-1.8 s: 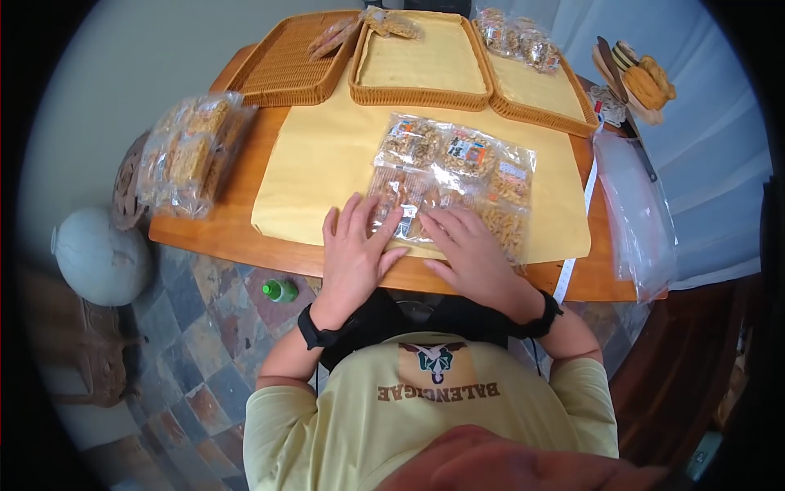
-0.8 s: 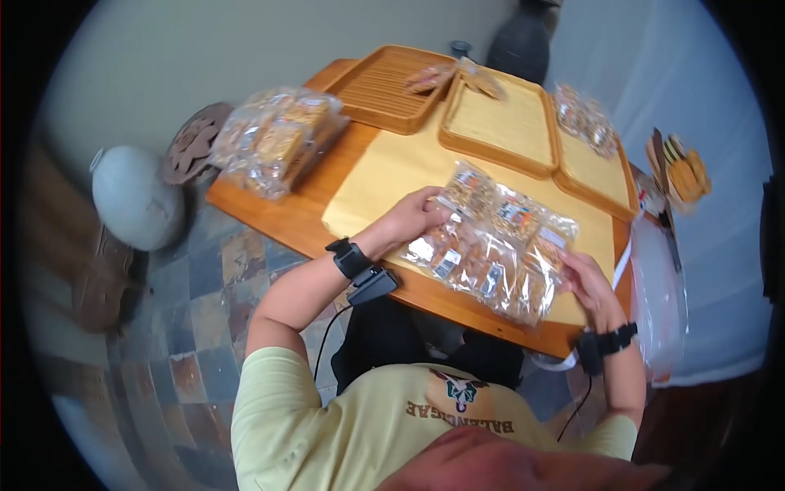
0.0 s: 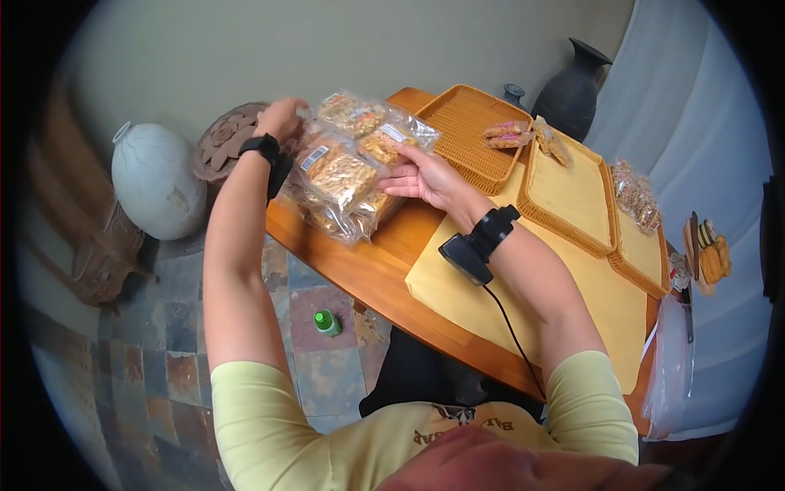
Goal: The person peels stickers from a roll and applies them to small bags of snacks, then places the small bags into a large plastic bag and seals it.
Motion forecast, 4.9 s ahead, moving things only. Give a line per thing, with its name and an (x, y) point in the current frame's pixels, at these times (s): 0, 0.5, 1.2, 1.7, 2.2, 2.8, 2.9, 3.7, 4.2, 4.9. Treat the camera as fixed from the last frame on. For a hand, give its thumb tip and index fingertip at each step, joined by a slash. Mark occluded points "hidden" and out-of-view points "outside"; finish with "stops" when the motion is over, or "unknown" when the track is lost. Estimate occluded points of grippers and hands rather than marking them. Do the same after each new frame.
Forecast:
large clear bag with red seal strip: (671, 366) (671, 366) (674, 370) (681, 369) (659, 321) (593, 264) (592, 263) (582, 277) (581, 287) (582, 294)
small white sticker: hidden hidden hidden hidden hidden hidden hidden (585, 299) (578, 303) (582, 317)
left hand: (290, 110)/(303, 100) (331, 141)/(339, 116) (595, 317)/(600, 312) (592, 292)/(592, 294) (614, 359)/(613, 321) (564, 266)/(570, 272) (569, 270)/(572, 274) (570, 286)/(569, 294) (572, 307)/(571, 298) (575, 313)/(568, 317)
right hand: (400, 141)/(390, 154) (519, 248)/(508, 257) (658, 380)/(669, 372) (689, 384)/(691, 382) (600, 362)/(604, 348) (607, 301)/(612, 290) (602, 301)/(610, 287) (587, 316)/(593, 306) (577, 319)/(587, 307) (578, 325)/(591, 315)

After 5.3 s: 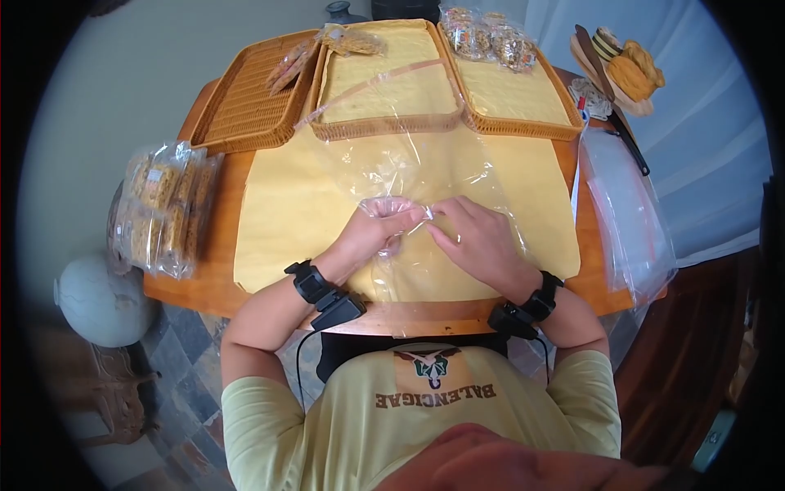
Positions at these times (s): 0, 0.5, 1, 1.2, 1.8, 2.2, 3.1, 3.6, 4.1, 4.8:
large clear bag with red seal strip: (411, 187) (407, 188) (410, 191) (410, 190) (389, 160) (405, 178) (475, 196) (457, 178) (447, 176) (454, 172)
small white sticker: (428, 212) (426, 217) (443, 201) (450, 195) (469, 176) (453, 188) (421, 213) (415, 198) (404, 199) hidden
left hand: (419, 212)/(423, 220) (423, 213)/(422, 216) (425, 215)/(424, 219) (426, 214)/(425, 219) (412, 201)/(418, 202) (416, 199)/(422, 194) (426, 222)/(422, 223) (422, 203)/(422, 206) (411, 204)/(407, 206) (425, 206)/(428, 197)
right hand: (433, 228)/(443, 214) (435, 227)/(435, 214) (439, 220)/(444, 218) (442, 218)/(447, 216) (473, 185)/(476, 183) (463, 193)/(465, 190) (549, 172)/(546, 157) (481, 184)/(474, 181) (465, 192)/(462, 197) (452, 199)/(447, 202)

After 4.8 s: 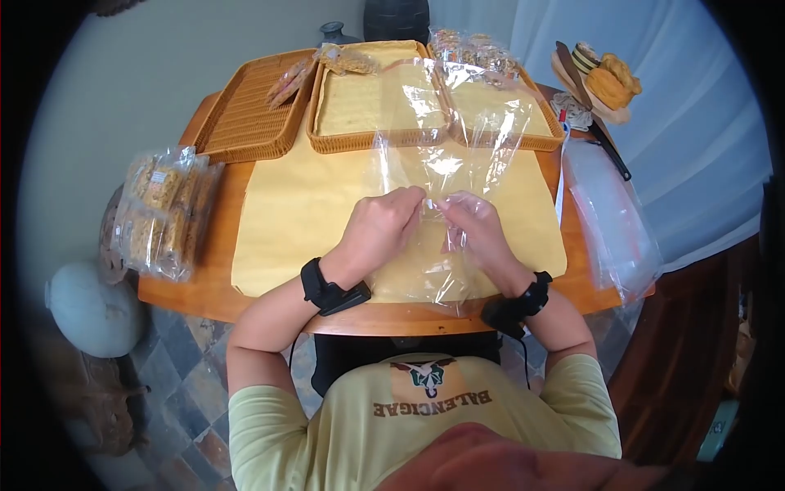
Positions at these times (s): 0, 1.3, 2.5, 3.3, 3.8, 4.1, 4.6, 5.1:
large clear bag with red seal strip: (444, 178) (447, 186) (451, 184) (447, 184) (446, 184) (446, 185) (432, 193) (383, 209)
small white sticker: hidden hidden hidden (420, 211) (416, 210) (413, 209) (371, 188) (378, 261)
left hand: (418, 209)/(420, 200) (420, 222)/(424, 213) (419, 221)/(419, 218) (418, 216)/(417, 205) (417, 217)/(416, 213) (417, 213)/(419, 214) (376, 196)/(377, 192) (380, 267)/(374, 244)
right hand: (442, 203)/(438, 206) (441, 207)/(431, 215) (432, 220)/(431, 216) (441, 207)/(434, 205) (435, 218)/(431, 216) (436, 219)/(429, 217) (488, 182)/(493, 162) (401, 272)/(392, 259)

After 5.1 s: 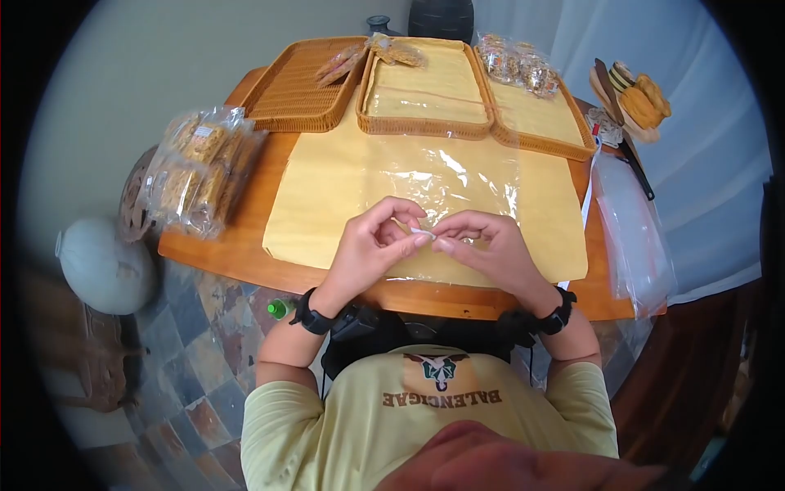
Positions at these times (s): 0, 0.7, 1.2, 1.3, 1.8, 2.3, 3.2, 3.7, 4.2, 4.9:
small white sticker: (422, 232) (422, 238) (387, 268) (374, 279) (258, 296) (298, 262) hidden hidden hidden hidden
yellow cloth table mat: (426, 200) (426, 200) (426, 200) (426, 200) (416, 194) (412, 181) (418, 183) (418, 185) (435, 207) (435, 207)
left hand: (423, 238)/(419, 215) (409, 266)/(402, 245) (379, 275)/(381, 268) (365, 282)/(369, 275) (257, 299)/(257, 294) (289, 266)/(284, 261) (318, 213)/(320, 203) (310, 236)/(320, 220) (320, 276)/(326, 259) (390, 86)/(381, 80)
right hand: (443, 244)/(435, 232) (431, 236)/(425, 241) (399, 263)/(396, 267) (396, 266)/(392, 275) (365, 272)/(355, 258) (381, 215)/(377, 208) (425, 207)/(417, 194) (423, 218)/(413, 202) (485, 274)/(476, 234) (517, 180)/(511, 174)

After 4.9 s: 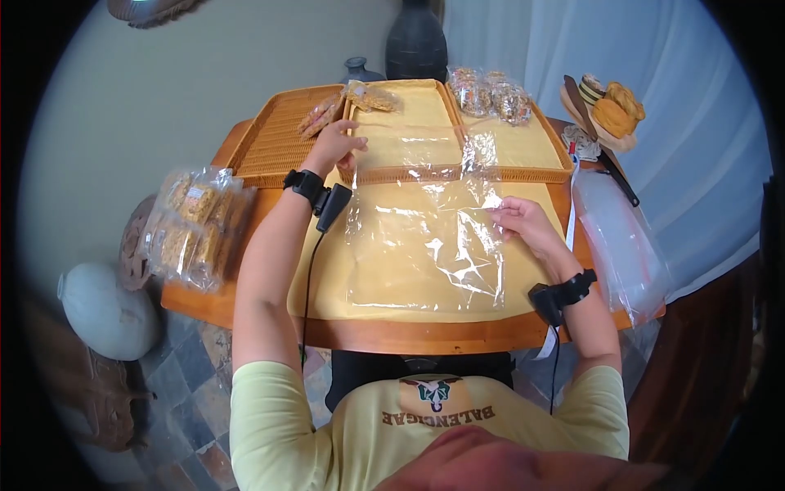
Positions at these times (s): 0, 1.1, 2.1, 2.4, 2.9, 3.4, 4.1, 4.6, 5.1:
large clear bag with red seal strip: (426, 221) (585, 254) (505, 272) (498, 272) (501, 272) (500, 272) (527, 289) (577, 264) (542, 245)
left hand: (365, 138)/(357, 131) (449, 205)/(459, 203) (422, 258)/(426, 237) (418, 294)/(431, 258) (416, 347)/(443, 330) (417, 346)/(425, 336) (425, 340)/(428, 337) (460, 265)/(462, 261) (487, 217)/(491, 211)
right hand: (494, 215)/(489, 210) (700, 233)/(701, 224) (507, 304)/(497, 278) (462, 301)/(457, 284) (470, 298)/(466, 296) (481, 285)/(481, 279) (502, 302)/(501, 293) (530, 254)/(526, 252) (495, 254)/(489, 250)

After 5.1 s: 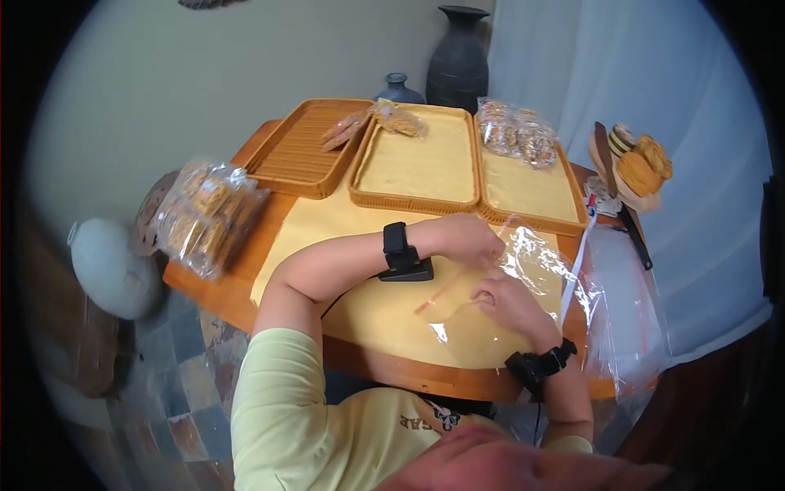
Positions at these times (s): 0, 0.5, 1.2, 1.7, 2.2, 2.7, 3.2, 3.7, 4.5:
large clear bag with red seal strip: (534, 301) (549, 303) (540, 306) (541, 330) (520, 338) (483, 339) (470, 318) (456, 287) (453, 300)
small packet of round nut snack: hidden (518, 129) (529, 131) (529, 161) (407, 296) (449, 295) (498, 292) (481, 252) (470, 313)
small packet of round nut snack: hidden hidden hidden (541, 177) (413, 314) (441, 304) (495, 308) (483, 266) (490, 265)
left hand: (483, 262)/(489, 257) (527, 143)/(528, 125) (539, 159)/(543, 134) (522, 165)/(524, 137) (400, 295)/(413, 265) (434, 303)/(452, 274) (485, 294)/(488, 270) (465, 249)/(452, 252) (449, 287)/(443, 283)
right hand: (485, 301)/(480, 295) (476, 311)/(472, 302) (477, 317)/(474, 307) (475, 312)/(480, 312) (449, 337)/(448, 331) (414, 356)/(410, 354) (372, 350)/(371, 348) (396, 344)/(383, 320) (469, 360)/(471, 350)

